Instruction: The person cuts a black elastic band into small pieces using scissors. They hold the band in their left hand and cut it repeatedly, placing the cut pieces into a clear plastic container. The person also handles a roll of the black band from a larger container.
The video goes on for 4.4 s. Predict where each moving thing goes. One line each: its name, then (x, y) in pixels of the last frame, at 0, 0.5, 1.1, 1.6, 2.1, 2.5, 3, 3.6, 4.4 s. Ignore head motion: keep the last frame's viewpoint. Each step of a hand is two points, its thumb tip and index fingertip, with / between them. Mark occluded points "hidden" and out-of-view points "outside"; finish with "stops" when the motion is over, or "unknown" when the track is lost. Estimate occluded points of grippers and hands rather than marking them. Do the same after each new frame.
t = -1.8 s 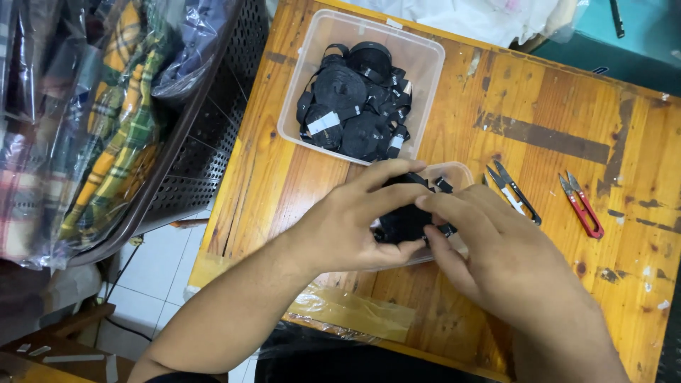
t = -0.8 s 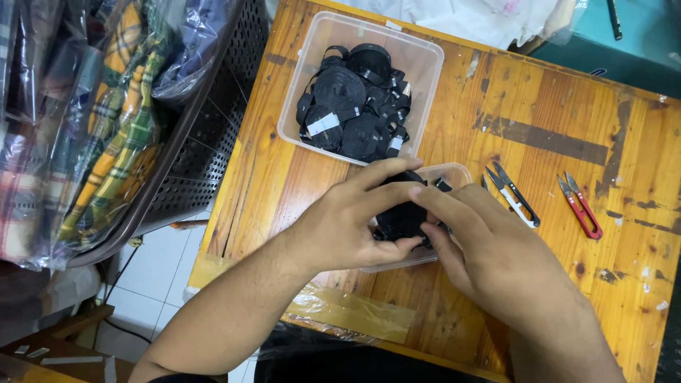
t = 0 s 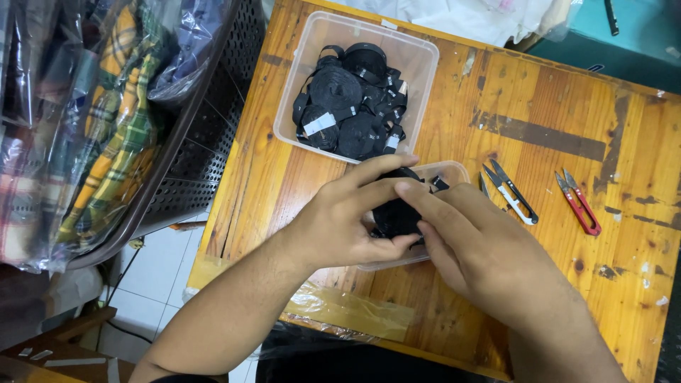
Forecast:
roll of black band: (396, 210) (399, 199) (389, 195) (385, 197) (392, 194) (394, 196) (385, 188) (378, 186) (409, 208)
left hand: (415, 233)/(416, 184) (415, 231)/(413, 174) (403, 239)/(399, 172) (387, 246)/(391, 171) (402, 240)/(401, 167) (407, 234)/(404, 166) (395, 227)/(390, 159) (378, 222)/(382, 158) (417, 245)/(420, 174)
right hand: (427, 228)/(405, 186) (430, 231)/(431, 197) (483, 211)/(480, 193) (484, 201)/(486, 185) (457, 229)/(438, 186) (435, 230)/(408, 200) (499, 185)/(472, 165) (501, 190)/(501, 148) (418, 238)/(426, 180)

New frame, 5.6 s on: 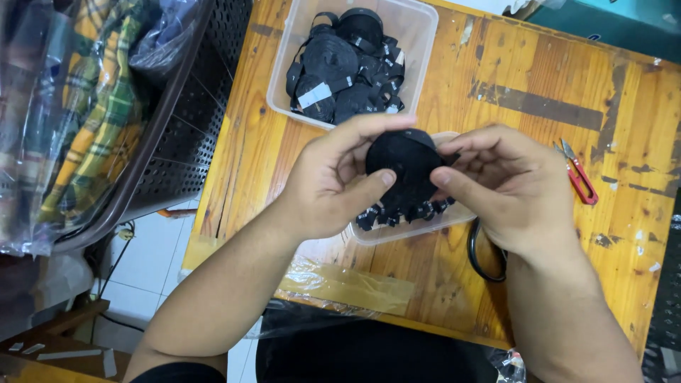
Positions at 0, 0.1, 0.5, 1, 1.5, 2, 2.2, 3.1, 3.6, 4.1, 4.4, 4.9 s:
roll of black band: (404, 165) (406, 167) (387, 220) (282, 329) (266, 331) (266, 340) (270, 366) (473, 242) (486, 222) (487, 214) (491, 217) (521, 240)
large black scissors: (486, 229) (486, 229) (486, 229) (486, 229) (486, 229) (486, 229) (486, 229) (486, 229) (513, 203) (508, 213) (562, 273) (539, 313)
left hand: (395, 173)/(410, 120) (393, 174)/(403, 119) (366, 231)/(366, 171) (246, 375)/outside (226, 363)/(238, 364) (235, 354)/(234, 367) (263, 373)/(261, 322) (466, 253)/(468, 211) (479, 232)/(490, 231) (504, 214)/(506, 218) (512, 217)/(508, 224) (516, 232)/(531, 238)
right hand: (434, 176)/(442, 152) (439, 181)/(447, 154) (425, 223)/(443, 202) (308, 342)/(307, 326) (290, 330)/(293, 331) (291, 350)/(296, 344) outside/(307, 380) (482, 237)/(495, 216) (507, 246)/(526, 225) (512, 261)/(526, 203) (543, 335)/(533, 260) (497, 326)/(508, 291)

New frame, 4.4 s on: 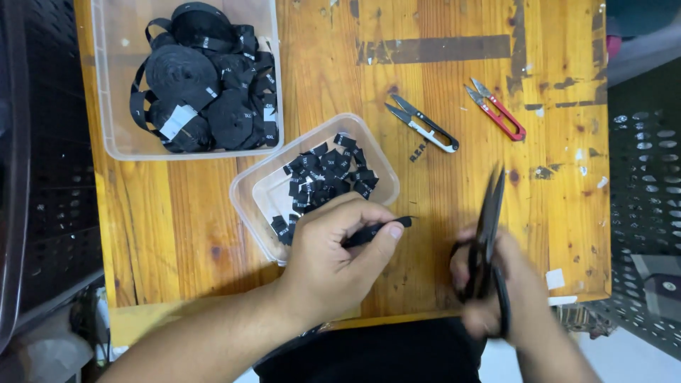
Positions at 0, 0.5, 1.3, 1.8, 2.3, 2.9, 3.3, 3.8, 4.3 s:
roll of black band: (375, 230) (410, 247) (378, 255) (395, 256) (394, 256) (398, 260) (380, 258) (417, 245) (394, 247)
large black scissors: (484, 250) (477, 291) (461, 275) (499, 221) (532, 216) (538, 214) (532, 211) (525, 213) (526, 227)
left hand: (395, 224)/(395, 231) (400, 243)/(423, 239) (383, 257)/(399, 215) (390, 274)/(411, 218) (380, 257)/(394, 237) (355, 262)/(384, 255) (385, 262)/(394, 259) (391, 257)/(407, 263) (382, 249)/(391, 251)
right hand: (470, 329)/(461, 237) (439, 318)/(444, 277) (427, 323)/(423, 258) (422, 254)/(453, 202) (450, 249)/(485, 197) (457, 254)/(486, 193) (466, 261)/(488, 190) (443, 250)/(476, 189) (442, 253)/(482, 198)

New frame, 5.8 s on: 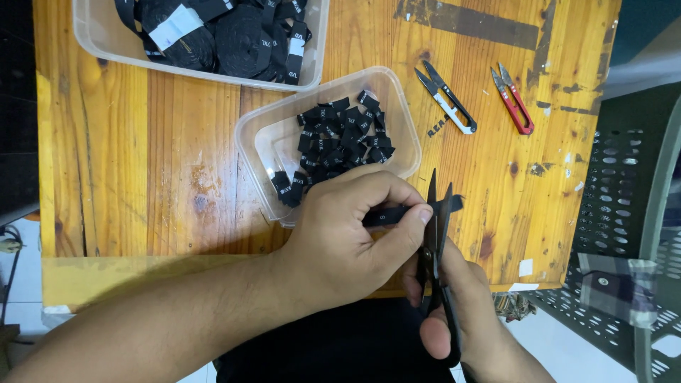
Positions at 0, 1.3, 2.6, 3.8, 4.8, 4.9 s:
roll of black band: (396, 215) (390, 217) (411, 235) (410, 209) (437, 223) (438, 222)
large black scissors: (435, 255) (433, 262) (532, 223) (580, 194) (572, 220) (578, 224)
left hand: (422, 208)/(419, 215) (421, 210)/(419, 217) (436, 238)/(458, 220) (409, 209)/(414, 211) (425, 216)/(435, 223) (424, 214)/(436, 217)
right hand: (441, 338)/(408, 225) (427, 329)/(406, 244) (453, 239)/(489, 201) (588, 246)/(537, 167) (486, 242)/(526, 188) (490, 243)/(532, 189)

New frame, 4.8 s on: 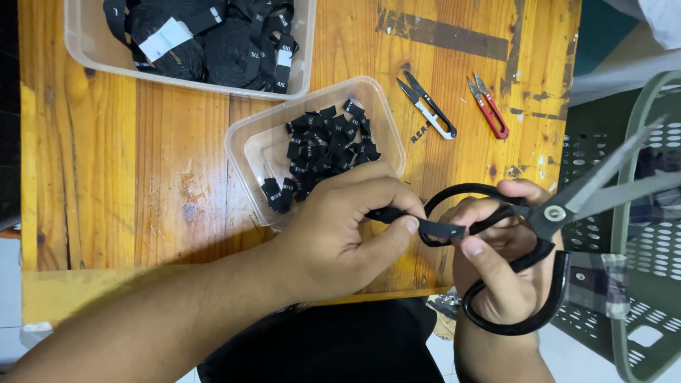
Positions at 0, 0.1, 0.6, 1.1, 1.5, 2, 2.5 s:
large black scissors: (547, 218) (552, 221) (550, 213) (551, 203) (560, 200) (564, 203) (556, 205)
left hand: (413, 218)/(421, 224) (411, 217)/(423, 219) (411, 219)/(415, 222) (393, 210)/(414, 224) (378, 209)/(410, 230) (384, 208)/(390, 236) (415, 230)/(408, 238)
right hand: (470, 242)/(504, 190) (474, 243)/(510, 191) (472, 230)/(510, 182) (478, 223)/(512, 174) (488, 222)/(524, 171) (491, 224)/(524, 173) (481, 226)/(515, 174)

